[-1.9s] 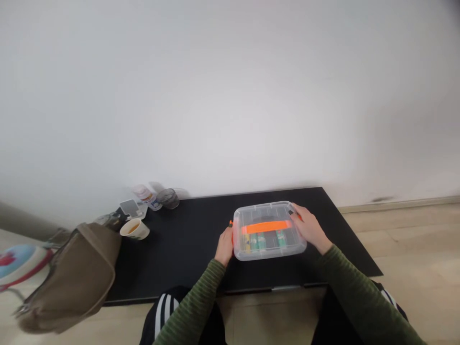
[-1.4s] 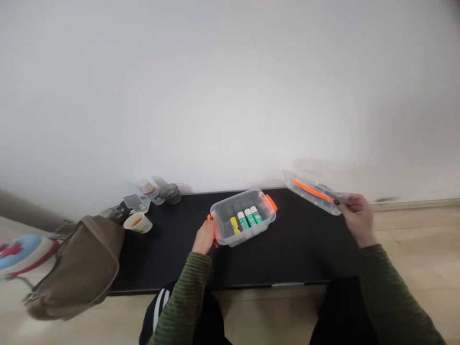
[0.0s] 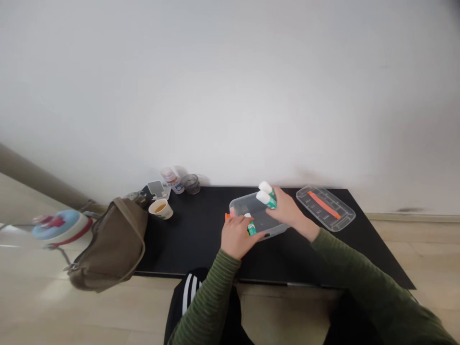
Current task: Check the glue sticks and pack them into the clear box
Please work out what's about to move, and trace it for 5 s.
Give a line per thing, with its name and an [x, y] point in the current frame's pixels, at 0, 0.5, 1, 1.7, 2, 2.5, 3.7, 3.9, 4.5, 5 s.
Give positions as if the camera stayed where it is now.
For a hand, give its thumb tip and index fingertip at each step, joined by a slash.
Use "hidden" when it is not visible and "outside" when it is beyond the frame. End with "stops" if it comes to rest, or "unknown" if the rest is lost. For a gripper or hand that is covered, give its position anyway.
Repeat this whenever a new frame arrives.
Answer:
green and white glue stick: [267, 200] [298, 258] [316, 234] [305, 233] [306, 234] stops
green and white glue stick: [270, 193] [297, 247] [319, 231] [309, 227] stops
green and white glue stick: [251, 226] [251, 226] [251, 226] [251, 226] [251, 226] [248, 219] [303, 248] [323, 232] [315, 220] [316, 223]
yellow glue stick: [249, 224] [249, 224] [249, 224] [249, 224] [249, 224] [245, 225] [303, 261] [318, 239] [310, 225] [312, 228]
white glue stick cap: [248, 217] [248, 217] [248, 217] [248, 217] [248, 217] hidden [296, 244] [285, 240] [302, 241] [302, 241]
yellow glue stick cap: [251, 218] [251, 218] [251, 218] [251, 218] [251, 218] [242, 221] [302, 257] [298, 254] [291, 246] [289, 239]
left hand: [263, 231]/[255, 223] [296, 246]/[293, 242] [300, 251]/[295, 243] [292, 239]/[298, 230] [299, 260]/[303, 255] [299, 263]/[306, 251] [295, 245]/[293, 247] [288, 242]/[285, 243] [294, 254]/[289, 240] [287, 244]/[288, 238]
right hand: [270, 209]/[267, 194] [299, 252]/[293, 241] [320, 243]/[322, 234] [308, 235]/[314, 225] [300, 225]/[297, 213] [238, 219]/[240, 212] [313, 269]/[305, 253] [323, 248]/[321, 235] [315, 228]/[317, 218] [321, 233]/[319, 226]

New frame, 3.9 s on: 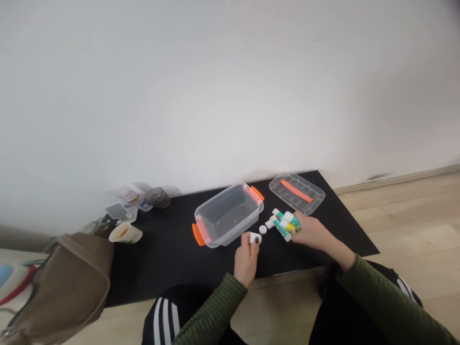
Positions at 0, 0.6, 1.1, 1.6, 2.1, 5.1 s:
clear plastic box with orange latches: [229, 215] [229, 215] [229, 215] [228, 211] [218, 216] [217, 219]
green and white glue stick: [293, 219] [287, 208] [288, 211] stops
yellow glue stick: [290, 227] [284, 213] stops
white glue stick cap: [254, 238] [269, 236] stops
yellow glue stick cap: [268, 249] [265, 240] [261, 235] stops
left hand: [257, 239]/[257, 239] [271, 246]/[265, 234] [262, 238]/[262, 233] [242, 234]/[243, 226] [230, 232]/[231, 225] [254, 242]/[260, 255]
right hand: [293, 235]/[292, 223] [288, 216]/[289, 206] [293, 220]/[292, 214] [286, 232]/[281, 222] [281, 234]/[274, 226] [279, 227]/[279, 230]

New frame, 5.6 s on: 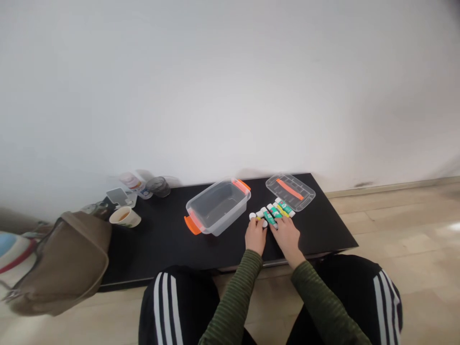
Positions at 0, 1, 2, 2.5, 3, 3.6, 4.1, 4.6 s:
green and white glue stick: [270, 218] [268, 252] [270, 266] [268, 268] [244, 227] [240, 217] [239, 222] [239, 222]
white glue stick cap: [264, 223] [253, 236] [253, 252] [255, 253] [245, 220] [241, 212] stops
left hand: [263, 230]/[265, 222] [253, 238]/[253, 233] [255, 254]/[253, 246] [257, 255]/[255, 246] [248, 233]/[246, 225] [241, 220]/[239, 217] [260, 228]/[257, 221] [258, 220]/[256, 214]
right hand: [273, 224]/[275, 223] [275, 265]/[274, 256] [282, 279]/[280, 267] [277, 281]/[275, 270] [271, 267]/[268, 258] [283, 247]/[279, 241] [279, 219]/[276, 214] [276, 222]/[276, 217]

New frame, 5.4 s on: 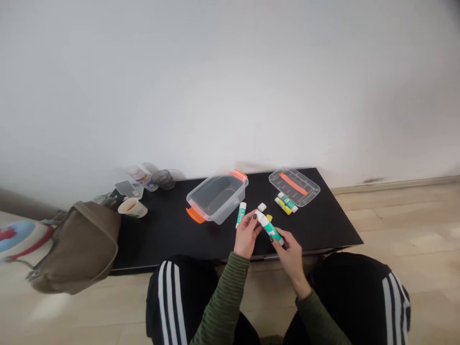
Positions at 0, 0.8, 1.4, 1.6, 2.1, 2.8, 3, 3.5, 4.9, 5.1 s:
green and white glue stick: [271, 230] [271, 236] [262, 228] [253, 210] [251, 211] stops
yellow glue stick: [284, 206] [284, 206] [284, 206] [284, 206] [284, 206] [282, 202] [278, 203] [276, 209] [275, 235] [273, 236]
white glue stick cap: [259, 216] [261, 225] [256, 215] [254, 203] [252, 203] stops
yellow glue stick cap: [269, 218] [269, 218] [269, 218] [269, 218] [279, 223] [299, 224] [301, 224] [303, 221] [283, 231] [281, 232]
left hand: [257, 216]/[258, 212] [262, 227]/[260, 219] [262, 222]/[257, 216] [255, 212]/[253, 207] [256, 211]/[255, 206] [287, 211]/[288, 209] [285, 215]/[283, 209] [272, 217]/[274, 211] [264, 244]/[267, 235] [263, 246]/[267, 237]
right hand: [275, 240]/[275, 230] [275, 244]/[273, 234] [272, 240]/[268, 234] [280, 232]/[278, 226] [277, 225]/[273, 217] [292, 228]/[293, 220] [294, 226]/[294, 220] [299, 223]/[299, 218] [284, 233]/[280, 223] [282, 232]/[279, 224]

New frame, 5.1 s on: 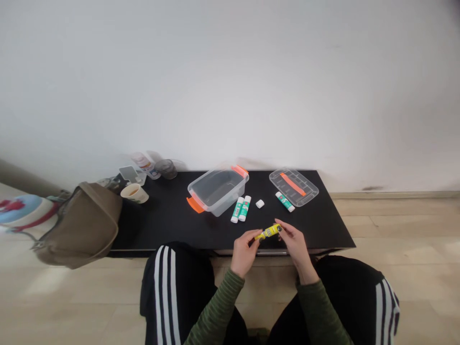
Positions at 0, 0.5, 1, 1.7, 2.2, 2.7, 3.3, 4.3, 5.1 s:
green and white glue stick: [285, 201] [285, 201] [285, 201] [285, 201] [282, 201] [278, 214] [271, 226] [264, 234] [229, 193]
yellow glue stick: [269, 232] [257, 227] [252, 207] [255, 201] [254, 207] stops
white glue stick cap: [259, 203] [259, 203] [272, 207] [293, 213] [303, 221] [297, 217] [283, 222] [271, 231] [238, 184]
yellow glue stick cap: [277, 228] [264, 221] [255, 201] stops
left hand: [258, 240]/[263, 232] [252, 235]/[254, 229] [250, 213]/[250, 209] [265, 210]/[267, 208] [289, 209]/[285, 203] [273, 221]/[274, 216] [262, 234]/[267, 224] [257, 240]/[265, 233] [199, 188]/[198, 180]
right hand: [278, 229]/[275, 221] [268, 218]/[264, 213] [266, 211]/[259, 207] [291, 215]/[292, 209] [307, 217]/[302, 215] [299, 217]/[298, 213] [286, 223]/[282, 215] [276, 227]/[272, 225] [243, 198]/[243, 193]

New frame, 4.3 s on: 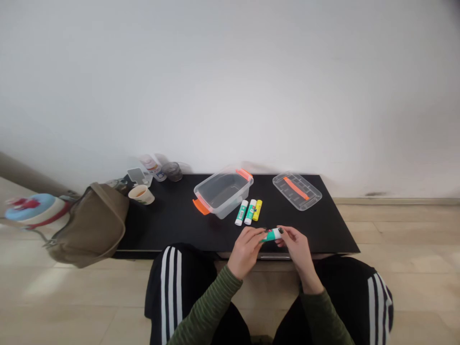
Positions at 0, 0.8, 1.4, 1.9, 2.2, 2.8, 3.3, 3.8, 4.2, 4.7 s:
green and white glue stick: [241, 213] [241, 213] [241, 213] [241, 213] [241, 213] [239, 212] [234, 222] [235, 192] [213, 204] [215, 209]
green and white glue stick: [270, 236] [234, 194] [203, 200] [187, 200] stops
white glue stick cap: [277, 233] [242, 185] [201, 195] [188, 196] stops
white glue stick cap: [244, 203] [244, 203] [244, 203] [244, 203] [244, 203] [242, 205] [235, 215] [239, 183] [211, 198] [212, 203]
left hand: [262, 242]/[270, 235] [205, 190]/[205, 183] [203, 195]/[199, 188] [204, 196]/[198, 187] [203, 197]/[198, 188] [199, 199]/[193, 190] [197, 198]/[191, 190] [199, 199]/[193, 189] stops
right hand: [281, 230]/[277, 228] [248, 200]/[248, 196] [216, 211]/[216, 206] [217, 192]/[215, 191] [243, 205]/[245, 202] [236, 220]/[240, 214] [234, 233]/[238, 222] [231, 206]/[238, 205] [219, 211]/[218, 205] [219, 213]/[218, 212]

